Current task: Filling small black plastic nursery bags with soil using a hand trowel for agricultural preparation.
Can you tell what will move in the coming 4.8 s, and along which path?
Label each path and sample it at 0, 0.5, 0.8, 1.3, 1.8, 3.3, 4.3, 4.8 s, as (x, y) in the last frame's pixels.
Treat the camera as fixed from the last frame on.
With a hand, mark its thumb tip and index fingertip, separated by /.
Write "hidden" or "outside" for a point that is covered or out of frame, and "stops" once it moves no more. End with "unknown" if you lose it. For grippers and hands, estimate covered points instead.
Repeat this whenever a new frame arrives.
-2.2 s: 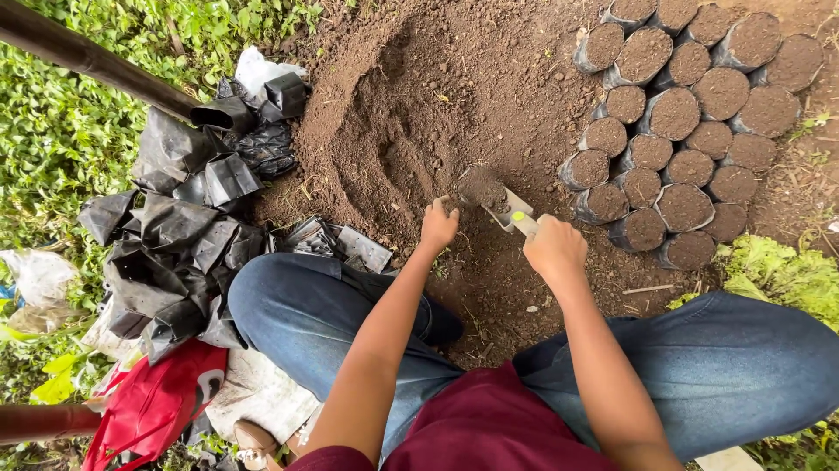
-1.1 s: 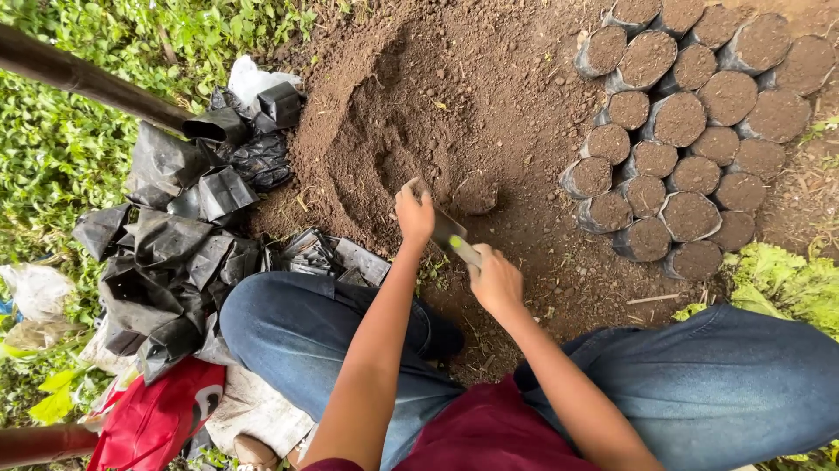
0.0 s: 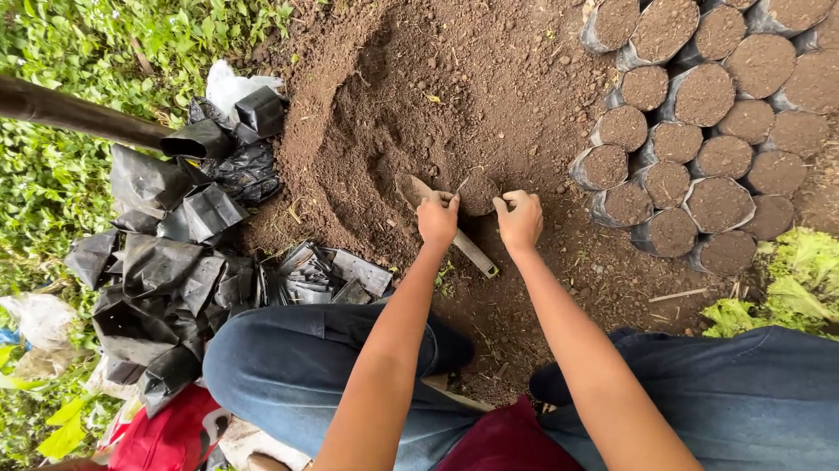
metal hand trowel: (448, 228) (448, 228) (448, 228) (448, 228) (448, 228) (423, 232) (544, 264) (521, 265)
small black plastic nursery bag: (478, 194) (481, 198) (485, 202) (483, 203) (478, 195) (477, 213) stops
left hand: (456, 197)/(449, 202) (463, 198)/(454, 205) (464, 197)/(450, 206) (462, 197)/(456, 207) (459, 196)/(443, 205) (403, 215)/(391, 198) (430, 245)/(423, 230) (433, 244)/(426, 230)
right hand: (496, 200)/(505, 198) (501, 204)/(506, 203) (512, 209)/(512, 208) (505, 205)/(508, 208) (495, 202)/(504, 207) (447, 253)/(453, 238) (567, 289)/(572, 271) (548, 292)/(549, 274)

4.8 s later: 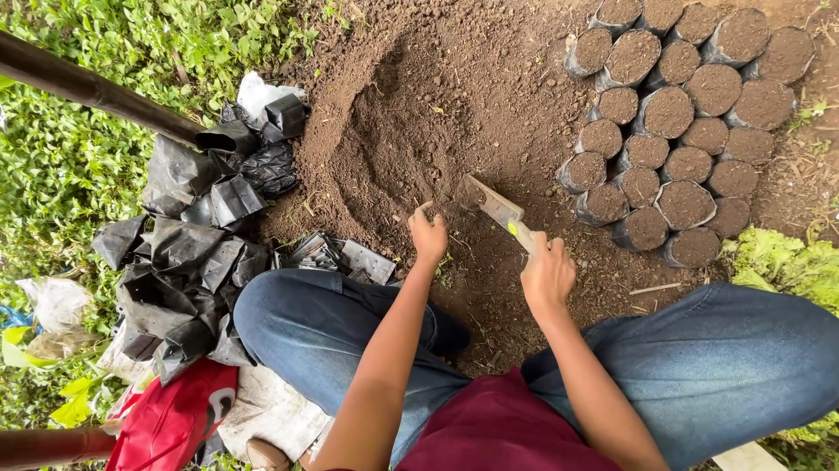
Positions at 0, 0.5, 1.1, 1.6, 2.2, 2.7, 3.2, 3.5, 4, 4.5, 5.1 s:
metal hand trowel: (509, 220) (423, 218) (439, 212) stops
small black plastic nursery bag: (472, 195) (472, 195) (476, 185) (479, 185) (473, 179) (469, 185) (474, 175) (505, 158) (556, 86) (561, 92) (565, 87)
left hand: (437, 216)/(431, 205) (454, 204)/(448, 186) (457, 193)/(449, 194) (459, 186)/(452, 189) (458, 182)/(445, 186) (443, 181)/(443, 176) (458, 164)/(456, 164) (479, 148)/(488, 142) (476, 176)/(482, 178) (471, 176)/(479, 178) (469, 183)/(476, 184)
right hand: (534, 256)/(535, 239) (448, 252)/(456, 248) (498, 180)/(498, 181) (498, 184)/(500, 187) (491, 179)/(496, 180) (488, 200)/(498, 174) (470, 195)/(483, 164) (488, 169)/(515, 153) (538, 92)/(567, 95) (542, 105)/(568, 111) (544, 100)/(566, 111)

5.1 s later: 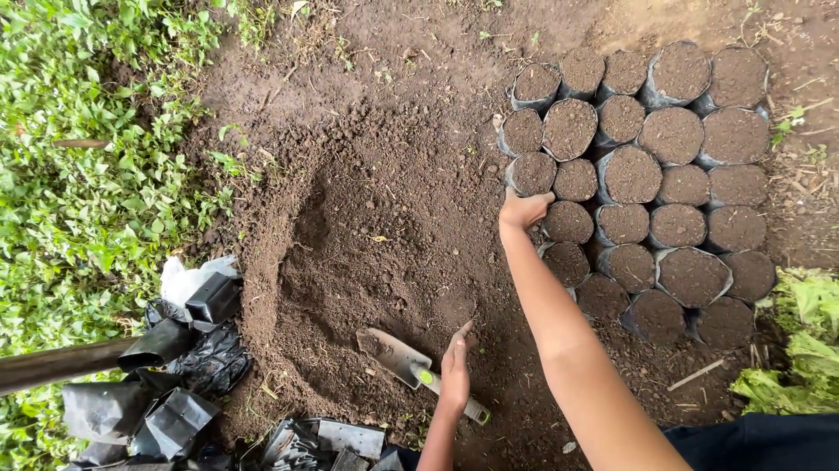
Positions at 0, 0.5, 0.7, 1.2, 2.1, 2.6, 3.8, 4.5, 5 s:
metal hand trowel: (419, 373) (419, 373) (419, 373) (419, 373) (419, 373) (419, 373) (419, 373) (419, 373) (444, 352)
small black plastic nursery bag: (532, 174) (553, 175) stops
small black plastic nursery bag: (181, 421) (181, 421) (181, 421) (181, 421) (181, 421) (315, 379) (494, 466) (459, 429) (414, 380)
left hand: (460, 338)/(469, 323) (468, 341)/(448, 331) (484, 357)/(471, 340) (322, 378)/(298, 366) (242, 410)/(205, 406) (363, 405)/(342, 381) (492, 470)/(488, 445) (430, 408)/(404, 374) (401, 381)/(368, 362)
right hand: (512, 187)/(542, 193) (518, 335)/(547, 316) (511, 410)/(524, 376) (545, 459)/(544, 420) (531, 441)/(532, 415) (517, 448)/(513, 418) (519, 457)/(504, 420) (500, 425)/(491, 410) (468, 373)/(471, 361)

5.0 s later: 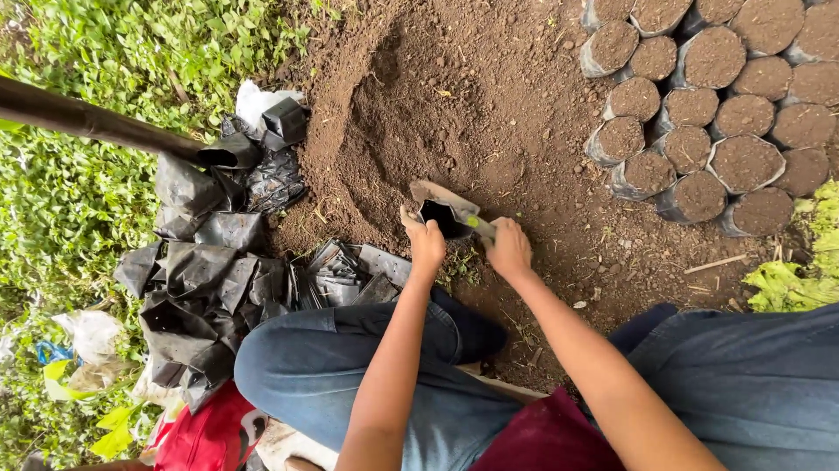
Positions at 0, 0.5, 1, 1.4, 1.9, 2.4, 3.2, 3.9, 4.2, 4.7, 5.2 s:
metal hand trowel: (468, 217) (538, 199) (464, 200) (463, 193) (513, 178) (541, 189) (547, 155) (478, 157) (484, 150) (525, 161) (493, 169)
small black plastic nursery bag: (443, 218) (443, 214) (435, 209) (436, 208) (453, 194) (472, 179) (478, 176) (475, 183) (469, 179) stops
left hand: (429, 224)/(402, 206) (430, 224)/(406, 208) (419, 220)/(393, 206) (421, 220)/(404, 205) (440, 203)/(424, 195) (468, 188)/(451, 176) (463, 185)/(444, 164) (457, 178)/(460, 165) (448, 176)/(440, 160) (464, 205)/(460, 200) (469, 211)/(463, 203)
right hand: (486, 237)/(491, 229) (554, 231)/(549, 205) (472, 227)/(473, 203) (467, 205)/(471, 190) (532, 190)/(534, 177) (566, 194)/(570, 184) (568, 151)/(597, 178) (488, 169)/(488, 156) (498, 158)/(500, 149) (554, 168)/(550, 155) (507, 153)/(513, 151)

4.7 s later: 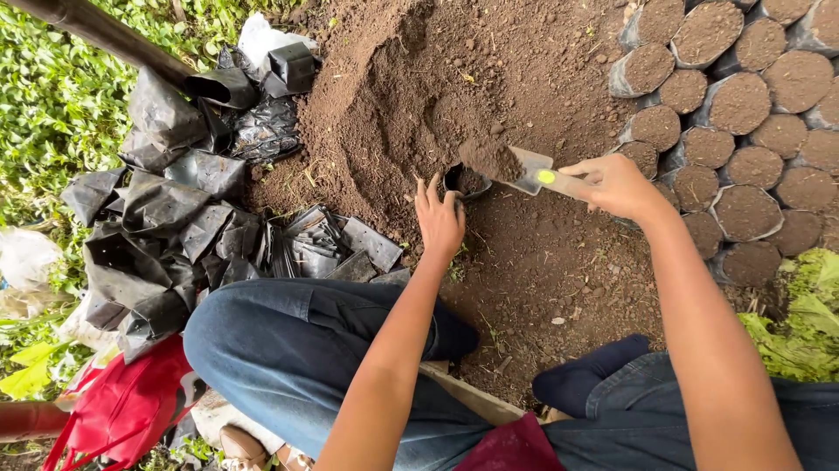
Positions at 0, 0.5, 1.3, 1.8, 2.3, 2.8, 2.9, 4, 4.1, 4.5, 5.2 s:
metal hand trowel: (537, 174) (500, 174) (494, 156) (490, 150) (529, 184) (488, 185) (489, 185) (506, 201) (506, 201) (509, 208) (508, 174)
left hand: (460, 204)/(457, 198) (463, 211)/(458, 201) (432, 187)/(432, 173) (446, 190)/(452, 178) (455, 195)/(448, 172) (452, 199)/(447, 174) (448, 197)/(447, 175) (441, 197)/(437, 202) (438, 193)/(438, 201) (439, 195)/(432, 206) (450, 194)/(442, 205)
right hand: (567, 188)/(563, 173) (518, 161)/(523, 160) (501, 173)/(504, 162) (502, 163)/(505, 152) (552, 192)/(558, 182) (503, 168)/(508, 169) (510, 168)/(516, 171) (485, 177)/(487, 187) (489, 176)/(491, 186) (501, 229)/(528, 224) (532, 191)/(537, 185)

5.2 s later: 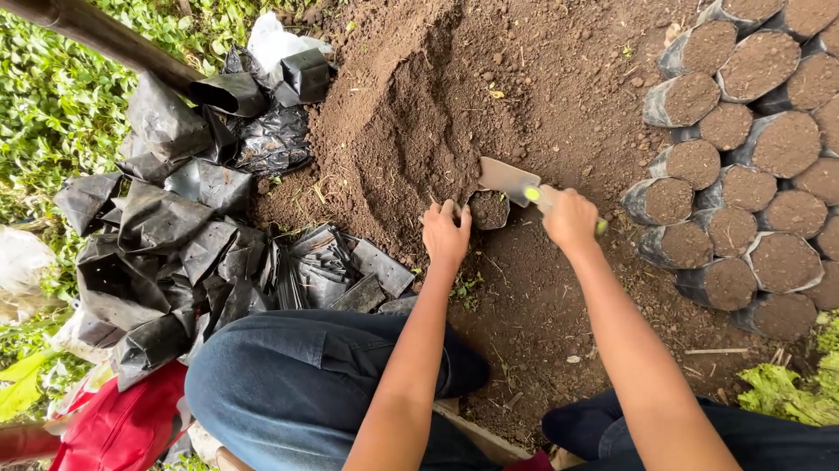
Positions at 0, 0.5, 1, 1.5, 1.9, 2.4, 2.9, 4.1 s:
metal hand trowel: (527, 191) (519, 175) (564, 216) (568, 210) (552, 208) (530, 224) (521, 173) (521, 173)
small black plastic nursery bag: (488, 209) (488, 209) (488, 209) (488, 209) (488, 209) (488, 209) (491, 205) (500, 191)
left hand: (466, 209)/(456, 220) (451, 209)/(451, 211) (470, 221)/(466, 198) (470, 225)/(461, 198) (501, 226)/(471, 192) (512, 256)/(517, 211) (477, 197)/(459, 205) (465, 187)/(465, 198)
right hand: (552, 211)/(556, 204) (531, 189)/(531, 174) (595, 229)/(587, 213) (597, 219)/(603, 219) (562, 243)/(563, 212) (541, 249)/(540, 233) (509, 196)/(515, 201) (514, 189)/(518, 200)

